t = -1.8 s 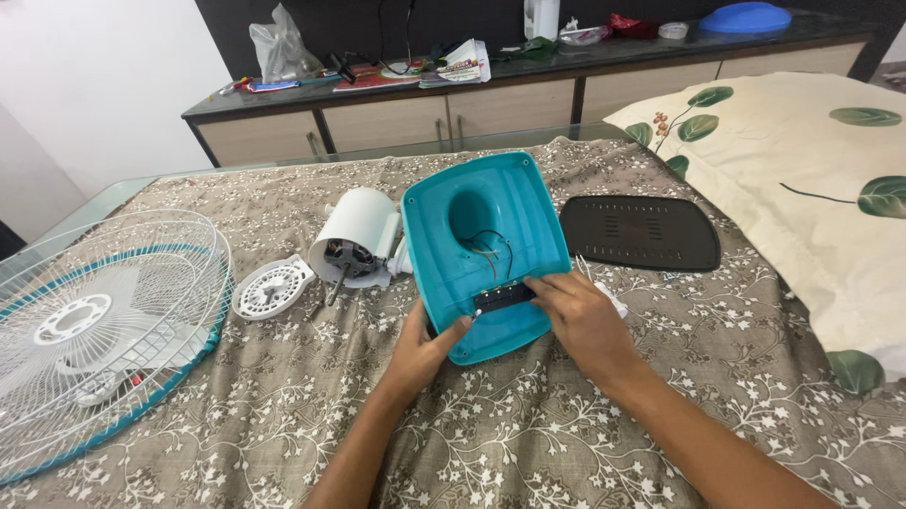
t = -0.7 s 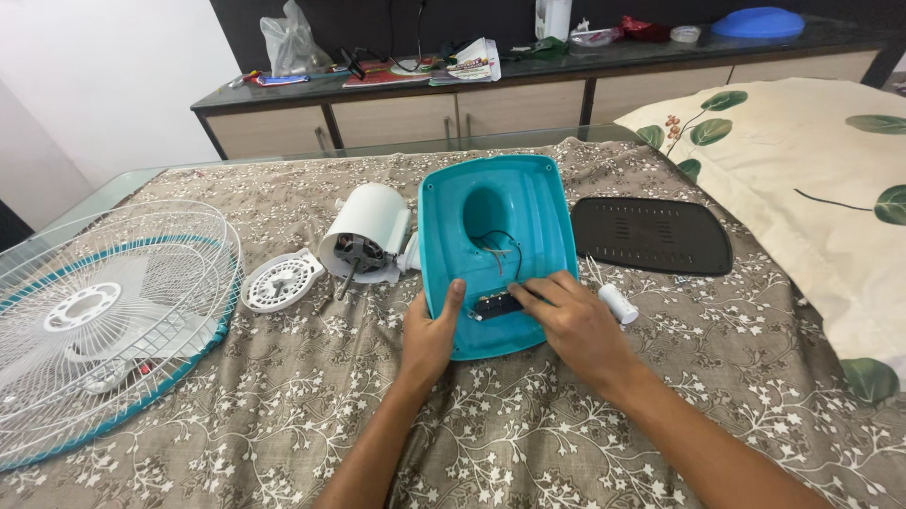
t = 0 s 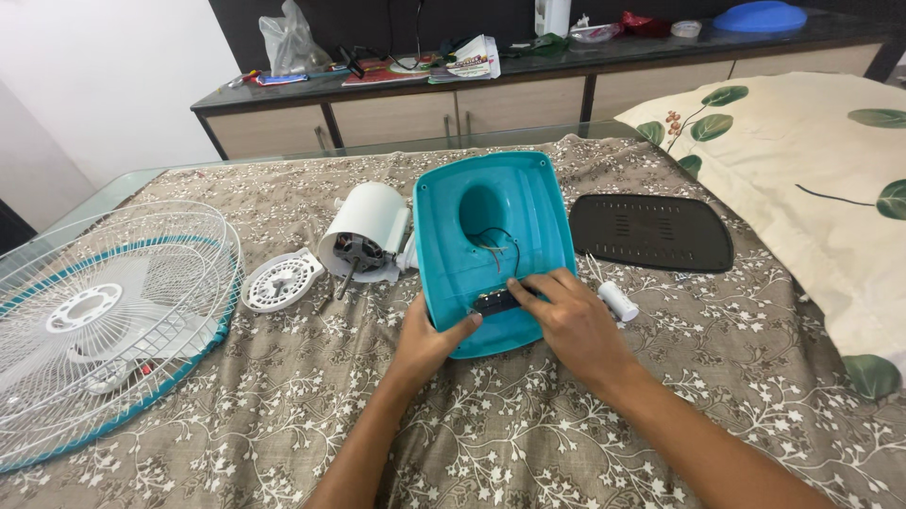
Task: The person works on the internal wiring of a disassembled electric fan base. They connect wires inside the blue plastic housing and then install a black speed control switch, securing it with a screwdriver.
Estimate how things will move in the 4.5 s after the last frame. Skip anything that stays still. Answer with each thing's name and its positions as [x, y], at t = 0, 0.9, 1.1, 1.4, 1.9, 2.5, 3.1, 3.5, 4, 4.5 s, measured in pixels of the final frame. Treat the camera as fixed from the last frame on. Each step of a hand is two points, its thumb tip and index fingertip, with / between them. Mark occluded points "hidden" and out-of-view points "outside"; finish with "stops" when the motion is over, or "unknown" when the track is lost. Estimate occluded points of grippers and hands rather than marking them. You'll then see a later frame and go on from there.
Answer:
small silver screw: hidden hidden hidden hidden hidden hidden hidden hidden [688, 290] [534, 289]
right hand: [542, 311]/[512, 281] [530, 314]/[511, 282] [530, 316]/[531, 249] [546, 304]/[543, 285] [634, 268]/[633, 259] [722, 299]/[716, 287] [733, 318]/[726, 300] [706, 298]/[692, 282] [697, 294]/[687, 284] [551, 300]/[543, 291]

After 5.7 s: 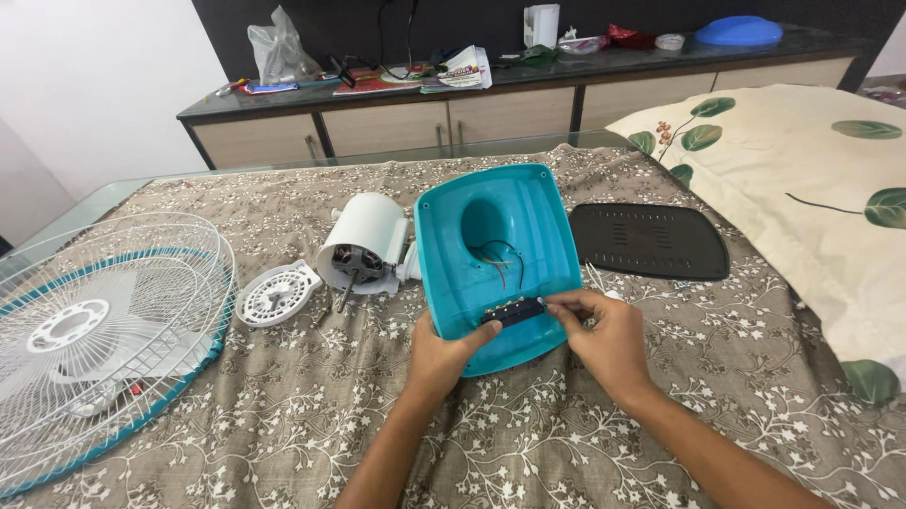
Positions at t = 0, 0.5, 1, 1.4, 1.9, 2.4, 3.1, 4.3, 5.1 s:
green screwdriver: [630, 374] [630, 374] [630, 374] [630, 374] [630, 374] [603, 358] [612, 298] [603, 300] [592, 300]
right hand: [554, 308]/[550, 298] [553, 308]/[550, 297] [552, 308]/[555, 301] [552, 307]/[557, 302] [593, 333]/[637, 340] [593, 367]/[599, 357] [602, 300]/[607, 289] [594, 304]/[601, 287] [601, 312]/[584, 295]

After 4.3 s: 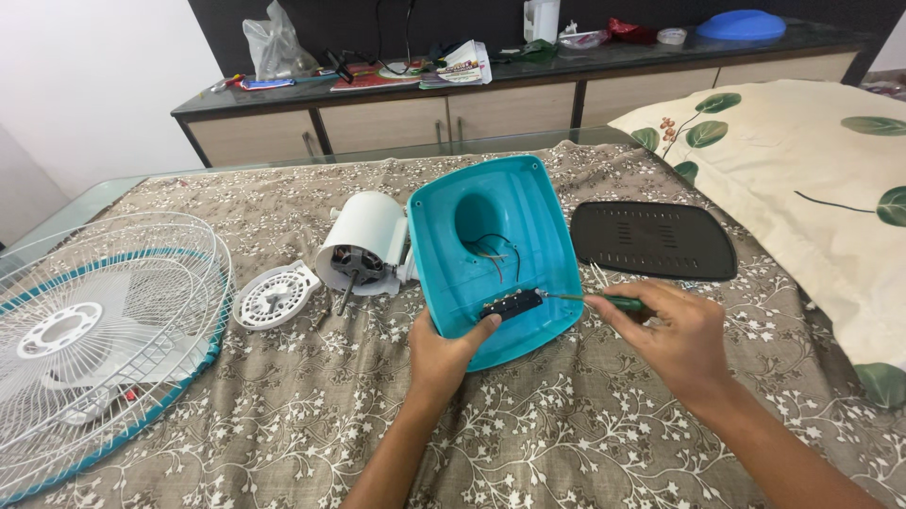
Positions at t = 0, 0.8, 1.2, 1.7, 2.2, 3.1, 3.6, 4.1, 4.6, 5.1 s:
green screwdriver: [604, 301] [594, 301] [595, 302] [595, 306] [597, 309] [600, 314] stops
right hand: [596, 307]/[603, 289] [602, 315]/[585, 297] [599, 318]/[590, 300] [592, 319]/[589, 302] [585, 315]/[591, 289] [584, 310]/[598, 304] [582, 326]/[592, 307] [583, 317]/[599, 313] [583, 327]/[592, 307] [579, 325]/[594, 312]

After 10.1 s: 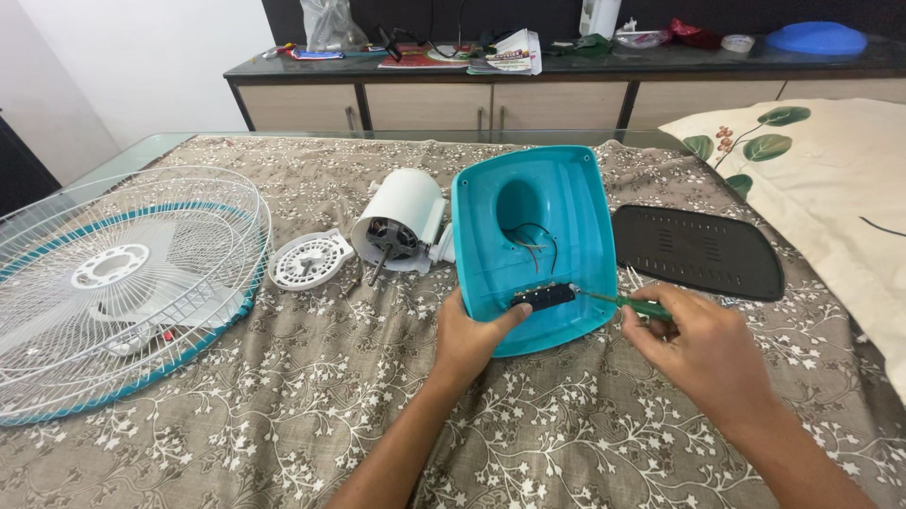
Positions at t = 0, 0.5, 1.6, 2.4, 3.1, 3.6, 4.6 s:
green screwdriver: [631, 304] [632, 307] [587, 301] [605, 299] [669, 311] [665, 341] [669, 346]
left hand: [526, 311]/[507, 290] [527, 309]/[507, 289] [528, 311]/[511, 288] [529, 311]/[512, 290] [525, 310]/[511, 286] [522, 311]/[510, 292] [512, 310]/[494, 273]
right hand: [626, 318]/[637, 296] [625, 318]/[640, 304] [608, 313]/[622, 314] [603, 299]/[617, 304] [645, 307]/[653, 308] [651, 352]/[650, 323] [802, 348]/[791, 332]

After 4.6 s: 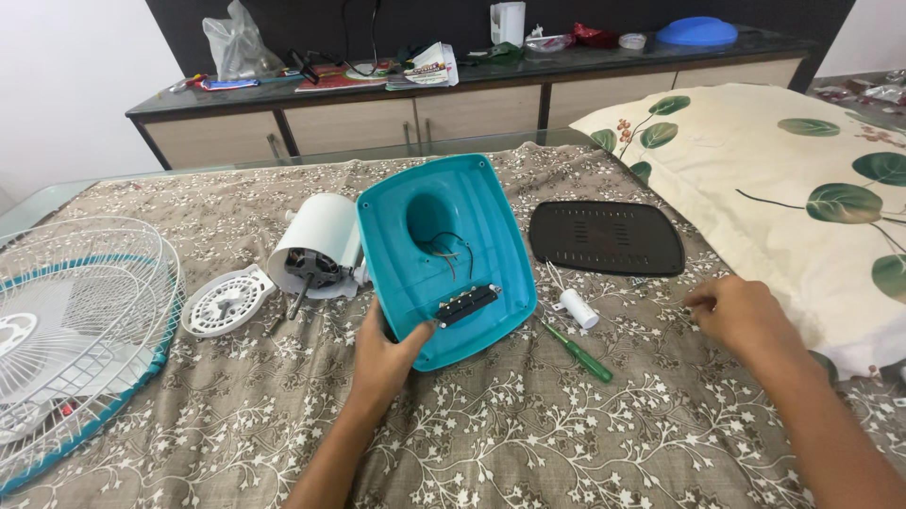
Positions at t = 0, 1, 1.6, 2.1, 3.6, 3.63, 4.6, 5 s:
left hand: [431, 325]/[412, 290] [442, 338]/[426, 325] [436, 334]/[426, 326] [439, 336]/[429, 326] [434, 337]/[435, 312] stops
right hand: [698, 317]/[689, 304] [564, 375]/[560, 361] [550, 398]/[546, 383] [548, 399]/[546, 385] [545, 404]/[547, 388] [545, 404]/[547, 388] [556, 402]/[550, 386] [554, 404]/[548, 388]

